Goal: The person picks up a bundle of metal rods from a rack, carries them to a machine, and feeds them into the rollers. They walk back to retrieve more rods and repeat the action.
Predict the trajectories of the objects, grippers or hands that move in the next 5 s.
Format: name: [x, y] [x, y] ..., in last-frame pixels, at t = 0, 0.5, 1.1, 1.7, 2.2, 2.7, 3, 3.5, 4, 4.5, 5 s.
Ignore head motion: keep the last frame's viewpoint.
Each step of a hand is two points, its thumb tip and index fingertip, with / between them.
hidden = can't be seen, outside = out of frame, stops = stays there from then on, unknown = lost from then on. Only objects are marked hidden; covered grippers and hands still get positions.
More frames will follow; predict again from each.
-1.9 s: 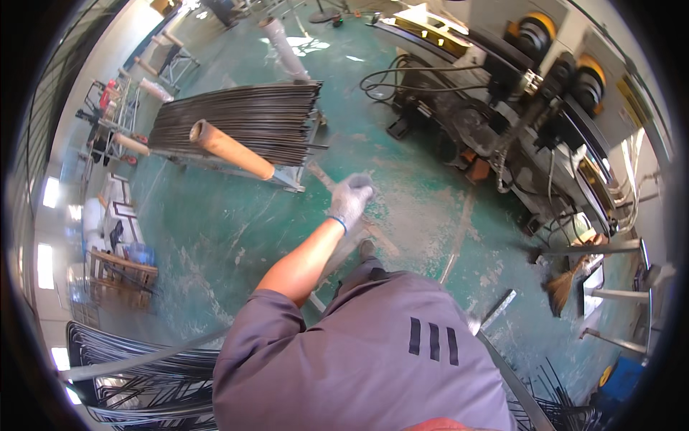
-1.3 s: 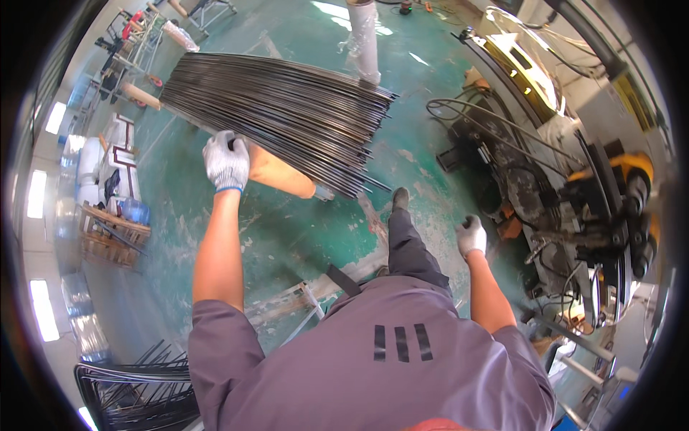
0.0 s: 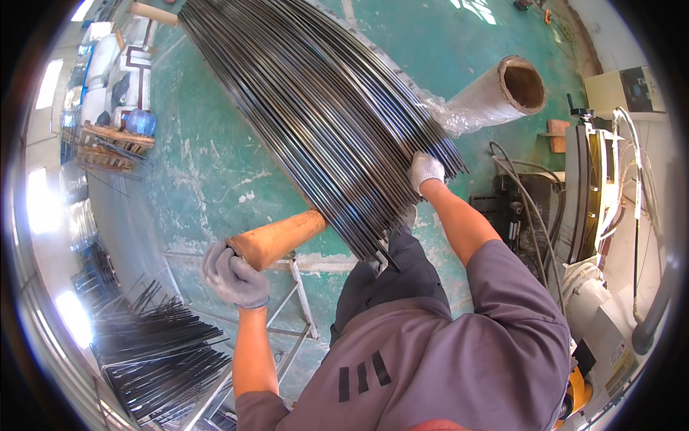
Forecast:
bundle of dark metal rods: [353, 95] [329, 107] [341, 150] [400, 306] [494, 375] [527, 389] [550, 376] [552, 365] [550, 365] [552, 365] [564, 354]
left hand: [233, 257]/[232, 250] [237, 249]/[234, 244] [362, 245]/[363, 239] [404, 280]/[404, 286] [522, 373]/[527, 368] [595, 327]/[596, 320] [615, 263]/[609, 270] [600, 299]/[596, 303] [598, 296]/[594, 298] [606, 286]/[602, 292] [598, 314]/[593, 313]
right hand: [417, 167]/[419, 165] [387, 193]/[391, 186] [405, 279]/[424, 278] [436, 386]/[437, 387] [472, 402]/[483, 393] [500, 416]/[501, 410] [532, 402]/[532, 398] [535, 380]/[538, 377] [535, 387]/[536, 378] [518, 395]/[518, 386] [505, 362]/[502, 358]

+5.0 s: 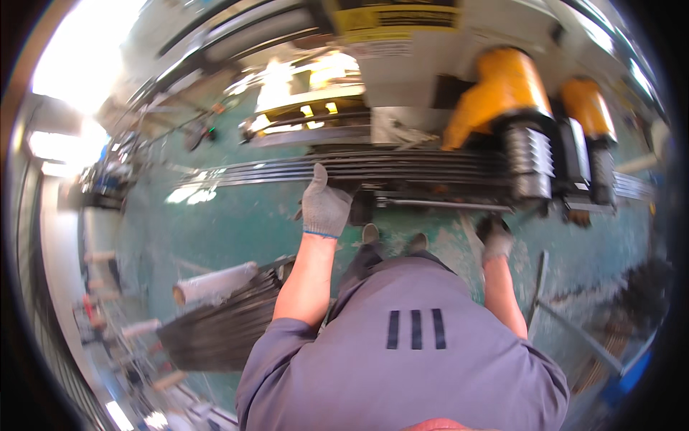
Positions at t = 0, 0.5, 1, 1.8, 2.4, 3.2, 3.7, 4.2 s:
bundle of dark metal rods: [420, 167] [363, 163] [344, 164] [327, 164] [332, 164] [409, 164] [440, 193] [447, 188]
left hand: [314, 164]/[335, 154] [179, 185]/[186, 177] [168, 182]/[174, 178] [181, 181]/[188, 174] [193, 177]/[196, 167] [189, 177]/[195, 169] [253, 188]/[264, 181] [347, 184]/[346, 173]
right hand: [495, 212]/[490, 216] [487, 269]/[484, 273] [488, 303]/[489, 299] [465, 250]/[462, 254] [466, 264]/[462, 271] [456, 271]/[455, 275] [476, 244]/[476, 248] [487, 242]/[486, 245]

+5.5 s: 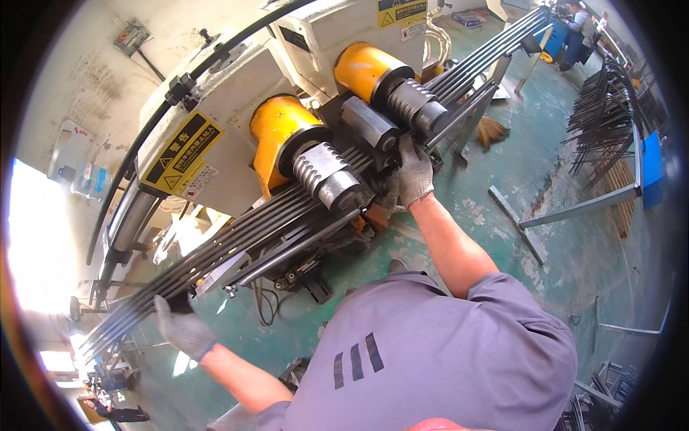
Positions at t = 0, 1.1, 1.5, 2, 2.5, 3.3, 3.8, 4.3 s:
bundle of dark metal rods: [353, 164] [317, 202] [314, 197] [306, 201] [318, 207] [360, 167] [363, 163] [376, 165]
left hand: [157, 296]/[161, 280] [243, 10]/outside [241, 17]/[235, 6] [251, 10]/[240, 3] [254, 8]/[237, 4] [215, 47]/[209, 30] [210, 51]/[201, 38] [200, 64]/[190, 44]
right hand: [406, 136]/[396, 134] [381, 119]/[384, 110] [379, 121]/[381, 112] [380, 121]/[386, 110] [385, 119]/[386, 113] [381, 136]/[379, 132] stops

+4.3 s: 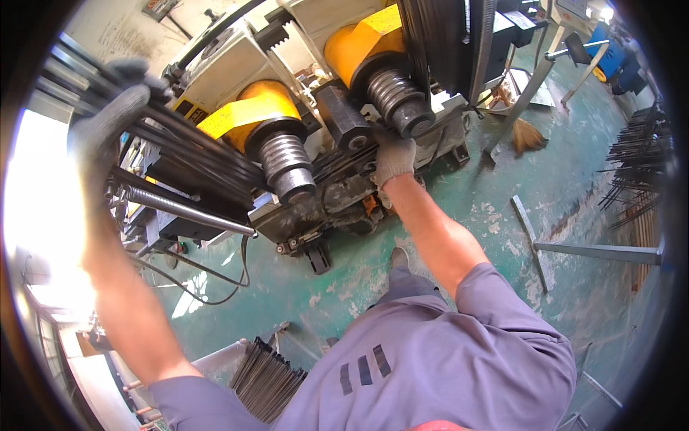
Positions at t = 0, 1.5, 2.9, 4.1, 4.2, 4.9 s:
bundle of dark metal rods: [339, 165] [640, 209] hidden hidden hidden hidden
bundle of dark metal rods: hidden hidden hidden [244, 379] [244, 379] [243, 411]
left hand: [143, 88]/[144, 62] [563, 264]/[558, 256] outside outside outside outside

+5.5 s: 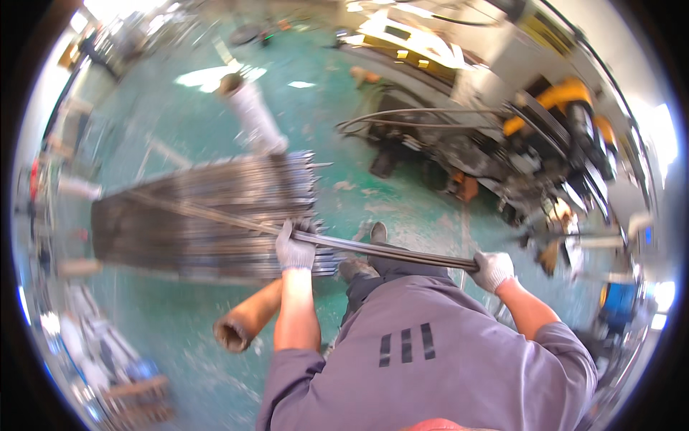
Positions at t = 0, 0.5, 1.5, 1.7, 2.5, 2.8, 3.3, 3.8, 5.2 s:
bundle of dark metal rods: [307, 237] [409, 210] [521, 138] [521, 130] [520, 133] [526, 131] [528, 128] [519, 117] [457, 72]
left hand: [283, 222]/[293, 225] [338, 141]/[343, 138] [411, 39]/[419, 46] [427, 45]/[436, 53] [458, 58]/[464, 64] [455, 55]/[462, 59] [485, 74]/[486, 81] [424, 42]/[432, 47] [313, 14]/[318, 17]
right hand: [468, 269]/[478, 266] [559, 260]/[559, 258] [576, 169]/[571, 173] [560, 157]/[560, 156] [554, 160]/[555, 153] [569, 163]/[558, 163] [551, 183]/[542, 182] [535, 198]/[527, 201] [492, 217]/[489, 219]

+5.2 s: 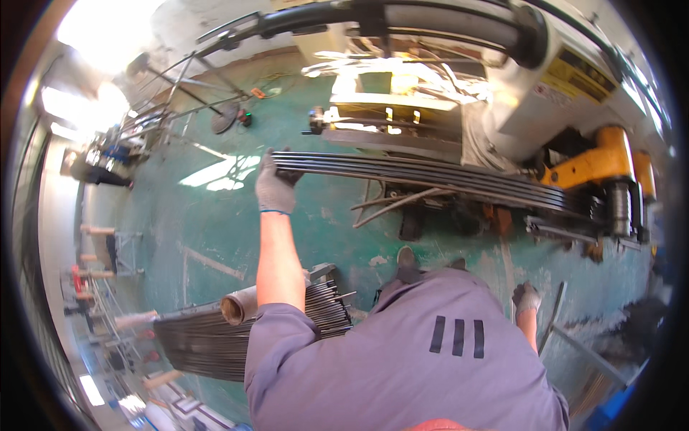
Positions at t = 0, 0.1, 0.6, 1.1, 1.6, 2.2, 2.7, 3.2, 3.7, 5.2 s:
bundle of dark metal rods: [463, 179] [471, 183] [519, 202] [535, 228] [542, 194] [598, 199] [598, 199] [586, 188] [580, 187] [579, 190]
left hand: [264, 156]/[272, 148] [266, 155]/[276, 148] [244, 168]/[263, 157] [442, 208]/[435, 202] [439, 196]/[445, 195] [440, 176]/[455, 165] [561, 87]/[529, 62] unknown
right hand: [526, 280]/[522, 283] [526, 282]/[523, 284] [532, 263]/[528, 265] [550, 258]/[548, 260] [526, 294]/[522, 298] [593, 248]/[590, 243] [620, 223]/[615, 216] [620, 199]/[619, 193] stops

